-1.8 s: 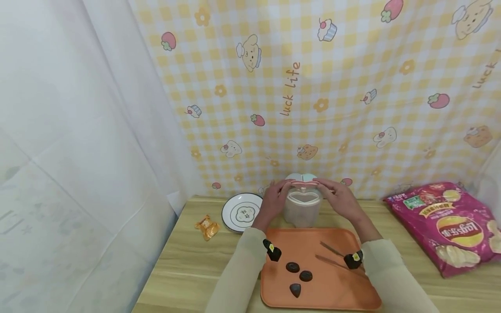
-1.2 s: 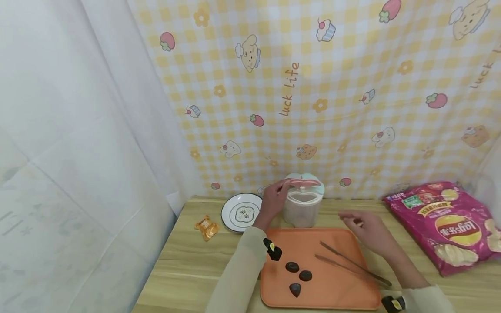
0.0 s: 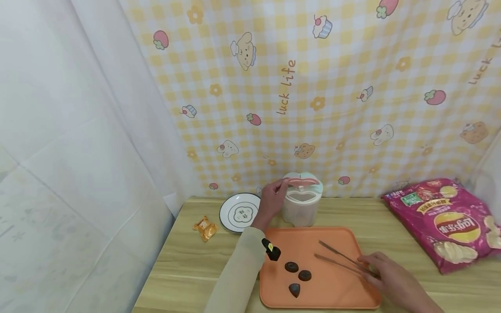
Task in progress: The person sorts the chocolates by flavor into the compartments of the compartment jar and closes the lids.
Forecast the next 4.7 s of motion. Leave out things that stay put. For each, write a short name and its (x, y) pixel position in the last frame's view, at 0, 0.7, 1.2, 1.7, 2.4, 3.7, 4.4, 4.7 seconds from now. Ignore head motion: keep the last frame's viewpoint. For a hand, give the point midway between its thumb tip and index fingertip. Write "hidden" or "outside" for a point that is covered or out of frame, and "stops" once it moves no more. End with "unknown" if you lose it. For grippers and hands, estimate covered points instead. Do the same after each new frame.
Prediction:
metal tongs: (347, 263) (346, 261) (341, 266) (333, 271) (329, 268) (326, 202) (320, 199) (320, 199)
oval dark chocolate: (305, 275) (305, 275) (305, 275) (305, 275) (304, 272) (304, 196) (297, 195) (298, 196)
right hand: (358, 273) (360, 273) (348, 274) (340, 282) (338, 279) (339, 211) (331, 207) (330, 207)

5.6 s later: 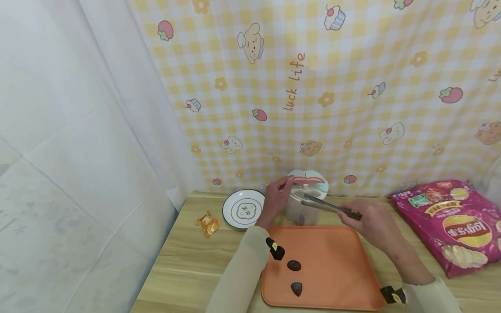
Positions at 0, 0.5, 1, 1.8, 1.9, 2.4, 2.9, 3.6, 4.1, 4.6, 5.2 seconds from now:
metal tongs: (332, 207) (332, 230) (324, 258) (321, 267) (321, 267) (322, 266) (328, 252) (336, 209) (331, 201) stops
oval dark chocolate: (294, 265) (294, 265) (294, 265) (294, 267) (294, 267) (295, 265) (299, 248) (307, 198) (304, 191) (302, 193) hidden
right hand: (338, 215) (338, 236) (330, 262) (325, 272) (325, 272) (326, 270) (334, 257) (343, 217) (337, 207) stops

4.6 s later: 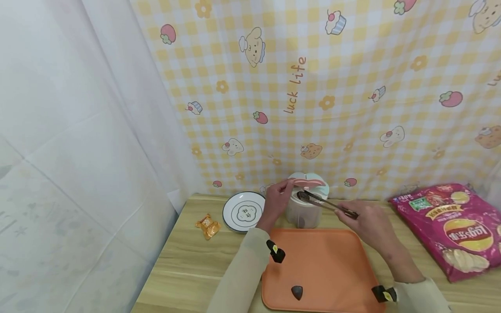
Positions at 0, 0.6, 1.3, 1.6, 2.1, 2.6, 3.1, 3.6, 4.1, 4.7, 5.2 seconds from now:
metal tongs: (330, 205) (330, 206) (333, 216) (334, 232) (329, 274) (323, 284) (321, 283) (322, 280) (328, 268) (342, 226) (341, 203)
triangular dark chocolate: (297, 292) (297, 292) (297, 292) (297, 292) (297, 292) (297, 292) (295, 289) (297, 286) (302, 271) (310, 222) (311, 194)
right hand: (335, 212) (336, 212) (339, 222) (339, 239) (338, 277) (332, 286) (329, 285) (329, 283) (336, 271) (349, 231) (346, 210)

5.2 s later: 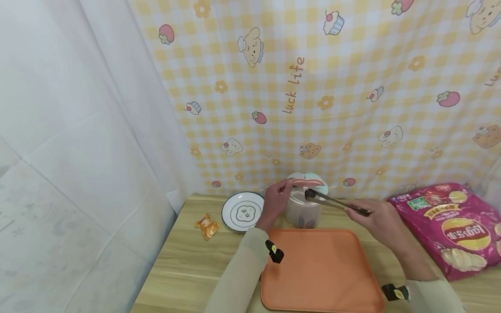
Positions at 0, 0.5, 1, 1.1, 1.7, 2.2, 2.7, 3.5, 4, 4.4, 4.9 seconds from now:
metal tongs: (340, 203) (334, 202) (334, 204) (334, 204) (336, 204) (337, 231) (339, 262) (343, 267) stops
right hand: (345, 209) (340, 208) (340, 210) (340, 210) (342, 210) (343, 238) (345, 267) (347, 273) (342, 233) (329, 190) (317, 185)

